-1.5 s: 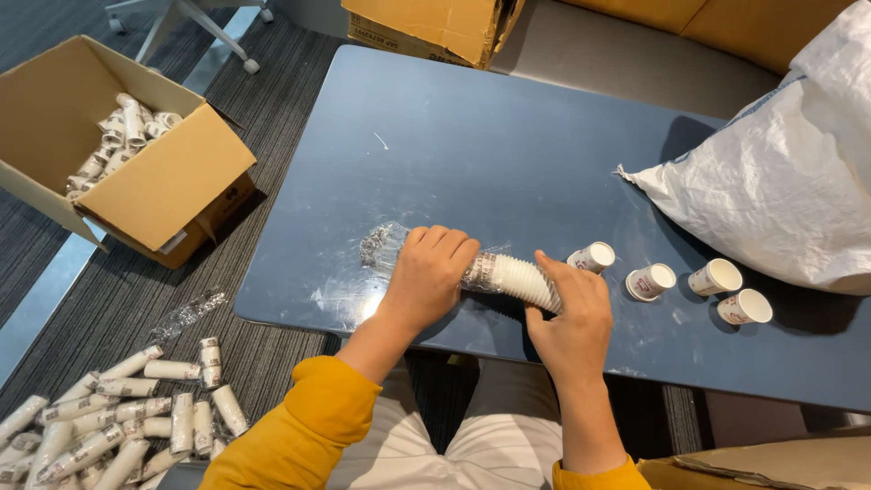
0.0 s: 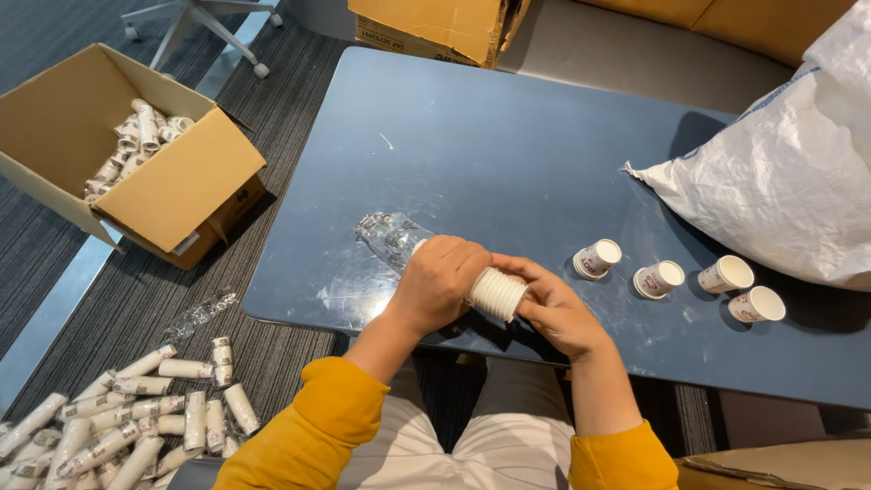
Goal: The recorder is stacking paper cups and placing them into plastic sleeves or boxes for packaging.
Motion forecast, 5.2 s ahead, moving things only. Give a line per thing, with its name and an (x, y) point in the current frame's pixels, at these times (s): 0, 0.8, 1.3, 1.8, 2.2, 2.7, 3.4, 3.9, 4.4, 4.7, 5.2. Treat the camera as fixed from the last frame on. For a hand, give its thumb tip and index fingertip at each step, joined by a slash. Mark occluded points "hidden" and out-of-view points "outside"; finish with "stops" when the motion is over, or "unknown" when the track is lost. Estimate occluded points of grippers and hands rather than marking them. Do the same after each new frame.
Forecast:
tall stack of paper cups: (476, 282) (481, 290) (465, 288) (476, 259) (474, 272) (459, 276) (444, 265) (456, 264) (468, 266) (480, 270) (476, 260)
clear printed plastic sleeve: (412, 250) (451, 274) (446, 268) (480, 266) (478, 277) (468, 284) (447, 268) (457, 264) (470, 266) (481, 269) (479, 259)
left hand: (481, 275)/(484, 267) (512, 341)/(481, 258) (474, 259)/(460, 244) (523, 301)/(515, 294) (496, 309)/(498, 290) (488, 307)/(484, 273) (464, 274)/(472, 266) (474, 282)/(481, 275) (480, 287)/(491, 277) (493, 300)/(496, 282) (468, 304)/(465, 253)
right hand: (512, 305)/(493, 259) (504, 289)/(518, 284) (480, 307)/(502, 292) (515, 287)/(537, 309) (496, 301)/(508, 287) (500, 296)/(524, 311) (491, 310)/(495, 300) (493, 313)/(498, 305) (496, 310)/(506, 278) (497, 299)/(506, 294) (480, 301)/(501, 295)

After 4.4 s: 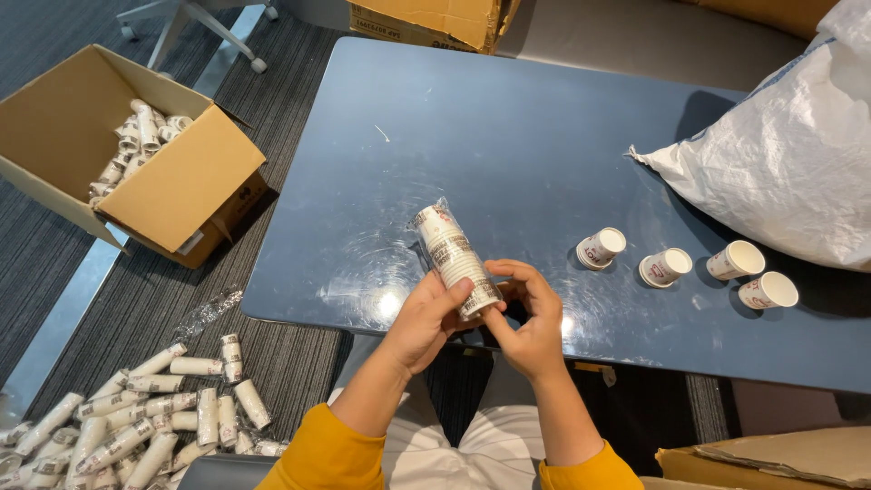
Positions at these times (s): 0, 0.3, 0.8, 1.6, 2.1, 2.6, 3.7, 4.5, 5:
tall stack of paper cups: (456, 261) (468, 265) (463, 255) (471, 334) (482, 338) (519, 426) outside outside outside
clear printed plastic sleeve: (456, 261) (468, 263) (463, 253) (474, 333) (485, 338) (519, 426) outside outside outside
left hand: (468, 282)/(480, 271) (481, 295)/(485, 275) (457, 299)/(452, 248) (436, 330)/(451, 307) (417, 320)/(444, 292) (468, 378)/(479, 347) outside outside outside
right hand: (485, 304)/(494, 272) (487, 294)/(496, 288) (469, 295)/(490, 289) (554, 330)/(539, 304) (540, 363)/(534, 331) (545, 473)/(554, 393) outside outside outside/(846, 489)

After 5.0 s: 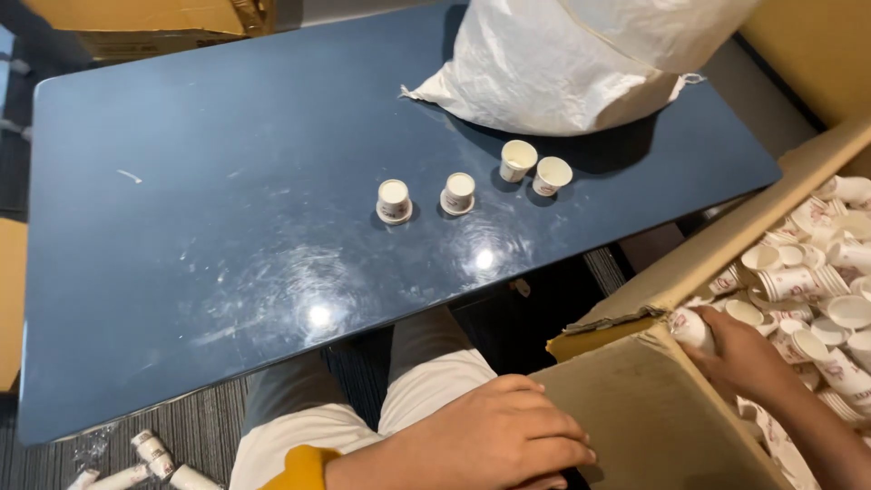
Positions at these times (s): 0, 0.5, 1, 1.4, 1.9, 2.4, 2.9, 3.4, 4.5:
white paper cup with red print: (393, 200) (393, 200) (336, 201) (301, 200) (301, 186) (286, 218) (258, 228) (262, 236) (128, 234)
white paper cup with red print: hidden hidden hidden hidden (279, 217) (173, 231) (144, 231) (144, 231) (152, 240)
white paper cup with red print: hidden hidden hidden hidden hidden (214, 244) (160, 255) (186, 255) hidden
left hand: (568, 486)/(581, 460) (385, 290)/(372, 246) (337, 211)/(324, 168) (311, 226)/(289, 195) (301, 234)/(282, 202) (196, 248)/(174, 210) (252, 248)/(222, 229) (280, 258)/(251, 220) (189, 246)/(124, 199)
right hand: (677, 352)/(695, 312) (759, 329)/(774, 279) (319, 220)/(316, 174) (313, 177)/(309, 163) (302, 194)/(302, 161) (294, 232)/(289, 192) (290, 239)/(269, 195) (295, 228)/(279, 207) (143, 256)/(113, 216)

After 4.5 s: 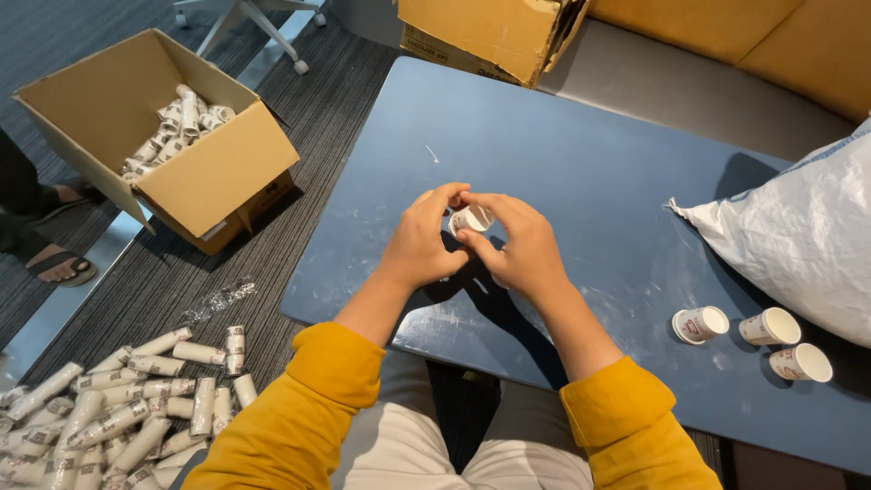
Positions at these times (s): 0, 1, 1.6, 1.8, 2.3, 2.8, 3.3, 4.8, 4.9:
white paper cup with red print: (475, 218) (577, 243) (558, 270) (553, 278) (569, 258) (559, 254) (556, 261) (517, 289) (518, 291)
white paper cup with red print: hidden (544, 262) (544, 262) (544, 262) (544, 262) (523, 285) (513, 299) stops
left hand: (472, 241)/(465, 187) (461, 240)/(466, 212) (457, 239)/(456, 199) (456, 244)/(460, 214) (504, 317)/(531, 275) (517, 316)/(526, 265) (526, 288)/(530, 239) (514, 281)/(508, 278) (515, 283)/(509, 280)
right hand: (461, 236)/(466, 198) (584, 234)/(574, 224) (523, 285)/(519, 249) (516, 304)/(514, 267) (567, 263)/(550, 245) (553, 264)/(552, 244) (560, 270)/(565, 246) (514, 309)/(519, 288) (515, 312)/(519, 289)

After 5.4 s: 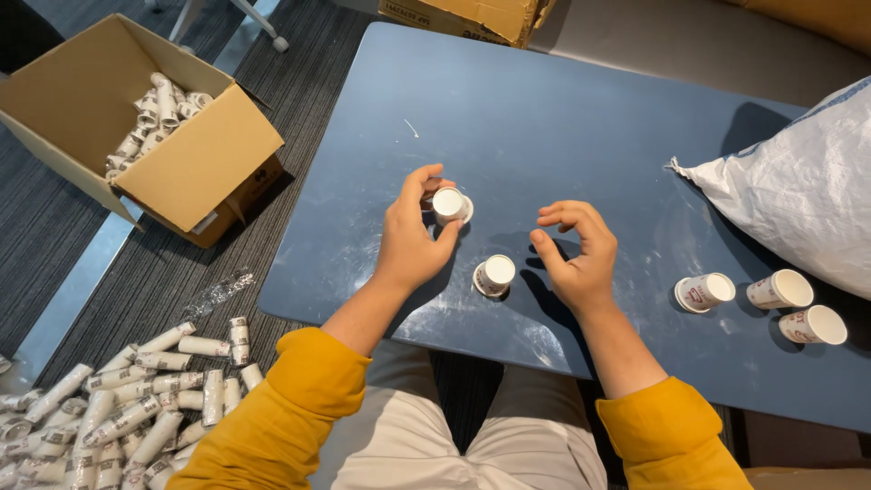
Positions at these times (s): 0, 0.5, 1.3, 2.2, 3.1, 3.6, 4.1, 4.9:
white paper cup with red print: (450, 207) (489, 236) (506, 250) (497, 273) (486, 284) stops
white paper cup with red print: (705, 291) (705, 291) (705, 291) (705, 291) (705, 291) (700, 298) (698, 291) (582, 261)
left hand: (451, 224)/(438, 172) (479, 251)/(486, 223) (487, 249)/(500, 230) (488, 263)/(492, 258) (425, 223)/(434, 210) (634, 364)/(646, 303) (673, 317)/(661, 279) (551, 262)/(565, 224)
right hand: (537, 232)/(547, 219) (501, 255)/(508, 243) (512, 262)/(516, 230) (510, 285)/(515, 275) (709, 306)/(702, 275) (675, 282)/(714, 264) (681, 290)/(699, 263) (578, 261)/(589, 220)

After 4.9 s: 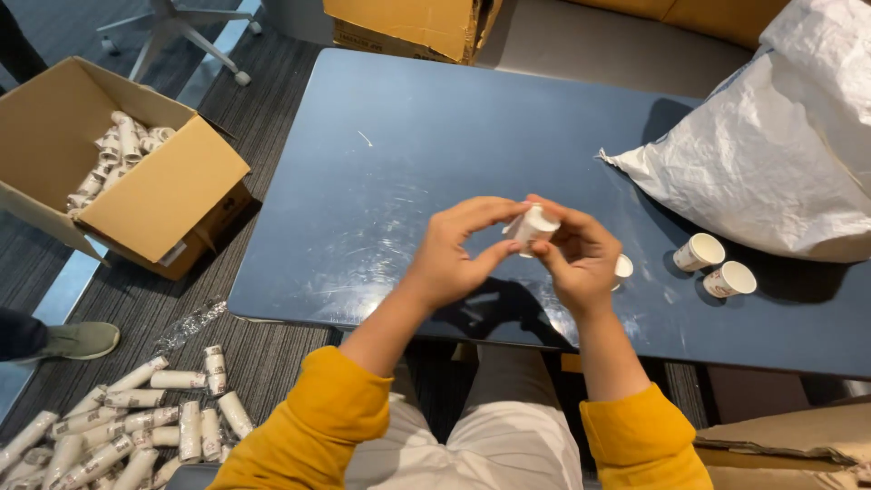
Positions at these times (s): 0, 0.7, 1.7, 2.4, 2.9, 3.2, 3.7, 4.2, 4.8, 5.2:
white paper cup with red print: (535, 229) (470, 242) (463, 254) (462, 259) stops
white paper cup with red print: (619, 269) (619, 269) (619, 269) (619, 269) (619, 269) (619, 269) (619, 269) (619, 269) (622, 266) (602, 260)
left hand: (514, 242)/(524, 207) (463, 250)/(468, 225) (453, 250)/(461, 238) (454, 254)/(463, 245) (450, 244)/(454, 233) (433, 224)/(433, 221) (419, 219)/(422, 224) (506, 279)/(501, 264) (597, 289)/(618, 248) (590, 279)/(597, 241)
right hand: (539, 243)/(547, 208) (484, 255)/(480, 218) (476, 263)/(470, 234) (474, 271)/(463, 239) (502, 267)/(499, 238) (590, 289)/(600, 278) (757, 249)/(732, 237) (657, 265)/(665, 243) (601, 273)/(637, 250) (616, 263)/(610, 245)

